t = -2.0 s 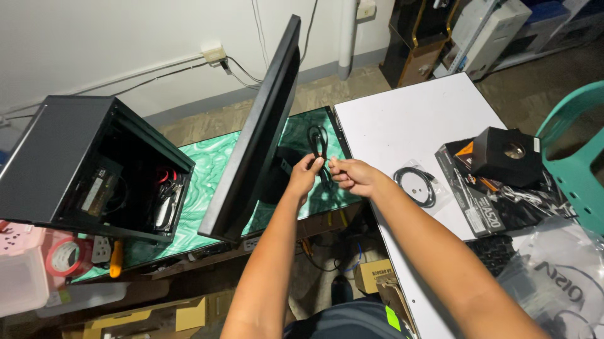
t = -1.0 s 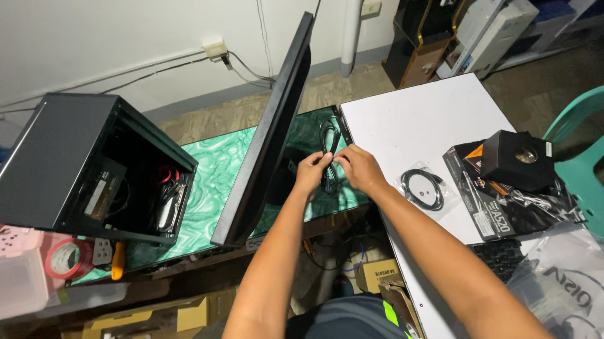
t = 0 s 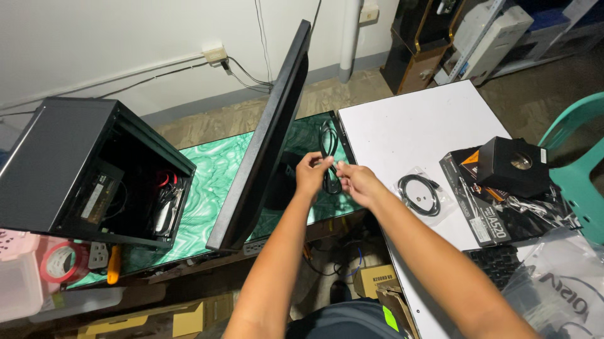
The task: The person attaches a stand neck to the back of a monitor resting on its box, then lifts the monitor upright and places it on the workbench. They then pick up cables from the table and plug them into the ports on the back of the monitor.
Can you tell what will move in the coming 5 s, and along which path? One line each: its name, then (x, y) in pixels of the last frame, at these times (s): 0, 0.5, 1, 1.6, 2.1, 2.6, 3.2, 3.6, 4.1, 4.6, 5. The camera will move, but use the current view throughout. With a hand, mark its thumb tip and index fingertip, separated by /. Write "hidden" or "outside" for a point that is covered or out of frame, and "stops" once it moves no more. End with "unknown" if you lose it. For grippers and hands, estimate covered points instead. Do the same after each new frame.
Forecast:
black power cable: (329, 158) (328, 178) (343, 169) (335, 177) (350, 183) (334, 191) (328, 210) (324, 212) stops
black twist tie: (334, 166) (399, 142) (437, 177) stops
left hand: (335, 153)/(328, 150) (331, 172)/(329, 167) (345, 162)/(339, 159) (334, 164)/(326, 159) (333, 188)/(345, 158) (301, 277)/(299, 273) (219, 202)/(214, 180) (258, 196)/(247, 160) (261, 188)/(244, 150) (247, 185)/(229, 150) (251, 186)/(230, 148)
right hand: (338, 160)/(336, 169) (399, 141)/(396, 143) (367, 166)/(366, 165) (343, 161)/(344, 156) (368, 95)/(373, 89) (282, 202)/(279, 192) (261, 206)/(254, 195) (265, 204)/(259, 190) (268, 192)/(265, 178) (262, 193)/(257, 182) (258, 206)/(253, 194)

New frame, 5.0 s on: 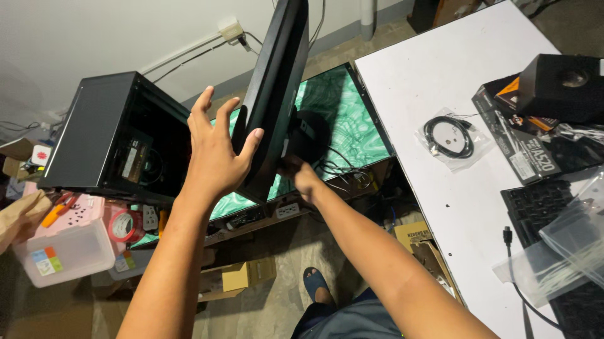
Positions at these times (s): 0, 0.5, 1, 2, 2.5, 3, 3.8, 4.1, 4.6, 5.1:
left hand: (259, 134)/(235, 98) (263, 136)/(238, 99) (263, 132)/(239, 98) (253, 132)/(246, 98) stops
right hand: (279, 166)/(274, 155) (294, 151)/(278, 146) (294, 152)/(275, 153) (282, 166)/(282, 150) (281, 168)/(279, 161) (280, 172)/(280, 164) (281, 162)/(279, 154) stops

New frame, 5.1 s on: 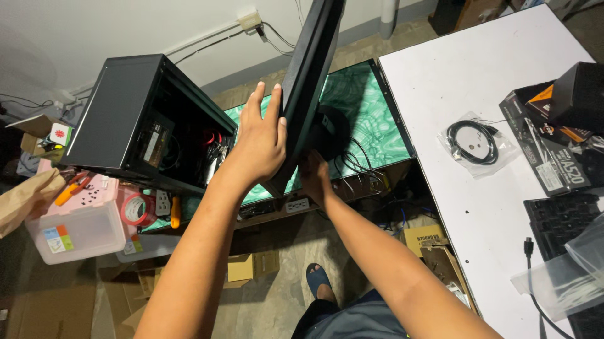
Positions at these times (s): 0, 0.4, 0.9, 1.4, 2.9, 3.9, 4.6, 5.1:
left hand: (282, 121)/(277, 87) (280, 120)/(275, 86) (283, 118)/(277, 83) (282, 120)/(275, 87) (295, 98)/(289, 63) stops
right hand: (301, 158)/(298, 151) (299, 159)/(296, 151) (298, 161)/(297, 149) (302, 160)/(299, 154) (299, 164)/(300, 159) (300, 168)/(299, 153) (310, 133)/(288, 141) (307, 137)/(292, 140)

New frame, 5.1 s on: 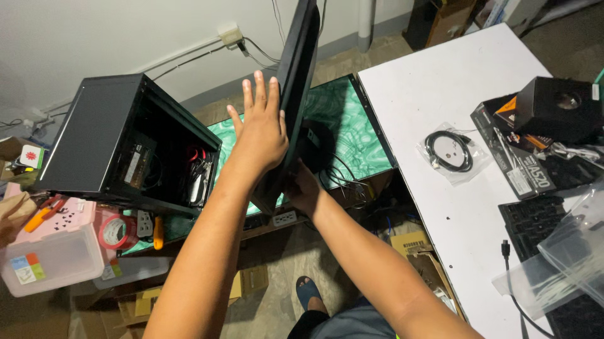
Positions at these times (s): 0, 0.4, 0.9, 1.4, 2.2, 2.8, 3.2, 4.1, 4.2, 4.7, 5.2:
black power cable: (342, 179) (344, 181) (336, 183) (335, 186) (334, 196) (328, 187) (355, 188) stops
black monitor: (293, 104) (293, 102) (293, 106) (296, 99) (294, 112) (304, 87) (302, 98) stops
coiled black cable in clear bag: (448, 152) (448, 152) (448, 152) (448, 152) (448, 152) (448, 152) (448, 152) (413, 143) (408, 133) (407, 138) (452, 161)
left hand: (280, 115)/(272, 80) (286, 113)/(276, 77) (289, 109)/(278, 74) (295, 107)/(283, 71) (314, 98)/(303, 62) (303, 110)/(292, 71) (318, 134)/(303, 89) (390, 157)/(382, 146) (389, 143)/(382, 141) (397, 135)/(389, 134) (438, 159)/(432, 148)
right hand: (292, 151)/(277, 155) (299, 151)/(281, 158) (298, 147)/(272, 153) (301, 146)/(276, 146) (306, 150)/(291, 149) (284, 150)/(274, 147) (362, 156)/(358, 154) (407, 161)/(416, 153) (405, 145)/(410, 140) (426, 148)/(437, 135) (466, 175)/(484, 164)

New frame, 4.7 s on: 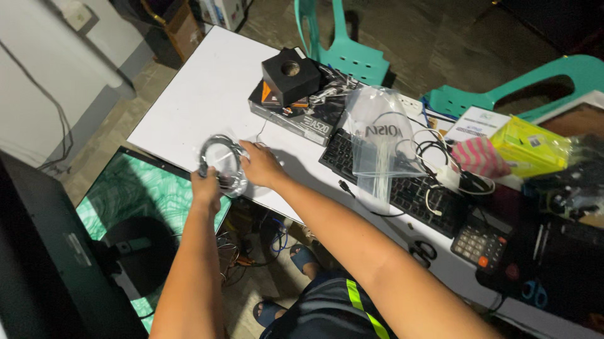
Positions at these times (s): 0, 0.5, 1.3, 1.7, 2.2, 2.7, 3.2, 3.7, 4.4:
coiled black cable in clear bag: (223, 162) (267, 152) (375, 152) (380, 163) (370, 160) (373, 154) (349, 159) stops
loose black HDMI cable: (425, 169) (425, 169) (425, 169) (423, 162) (417, 157) (417, 165) (425, 158) (423, 145) (417, 129)
white charger with cable: (447, 177) (447, 177) (447, 177) (456, 181) (438, 172) (442, 173) (452, 172) (461, 172) (460, 166)
clear Nvision plastic bag: (382, 130) (382, 130) (382, 130) (382, 130) (382, 130) (386, 110) (391, 119) stops
left hand: (215, 163)/(208, 165) (259, 156)/(250, 150) (367, 149)/(360, 137) (374, 156)/(371, 145) (366, 152)/(360, 134) (401, 150)/(395, 121) (420, 161)/(416, 153) (425, 158)/(409, 148) (392, 116)/(393, 119)
right hand: (243, 158)/(242, 141) (285, 155)/(288, 137) (390, 157)/(405, 147) (423, 166)/(422, 164) (402, 144)/(404, 150) (405, 158)/(403, 146) (415, 157)/(419, 141) (434, 146)/(427, 140) (447, 132)/(443, 140)

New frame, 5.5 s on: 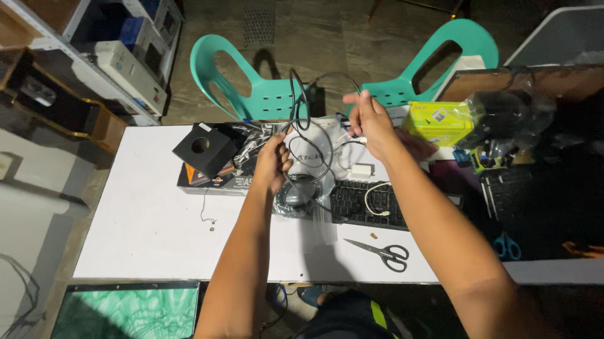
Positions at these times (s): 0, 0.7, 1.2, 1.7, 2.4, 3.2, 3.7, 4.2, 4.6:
loose black HDMI cable: (304, 127) (260, 126) (224, 146) (128, 189) (134, 246) (124, 253) (127, 248) (128, 254) (150, 243)
left hand: (282, 135)/(291, 130) (239, 125)/(249, 119) (181, 144)/(192, 136) (115, 215)/(131, 207) (64, 303)/(81, 284) (91, 289)/(104, 280) (105, 293)/(111, 280) (102, 287)/(114, 272) (103, 298)/(112, 284)
right hand: (366, 92)/(348, 99) (319, 137)/(315, 138) (255, 85)/(242, 95) (126, 178)/(128, 186) (140, 130)/(141, 134) (124, 193)/(133, 197) (118, 186)/(109, 185) (153, 263)/(156, 247) (178, 194)/(179, 191)

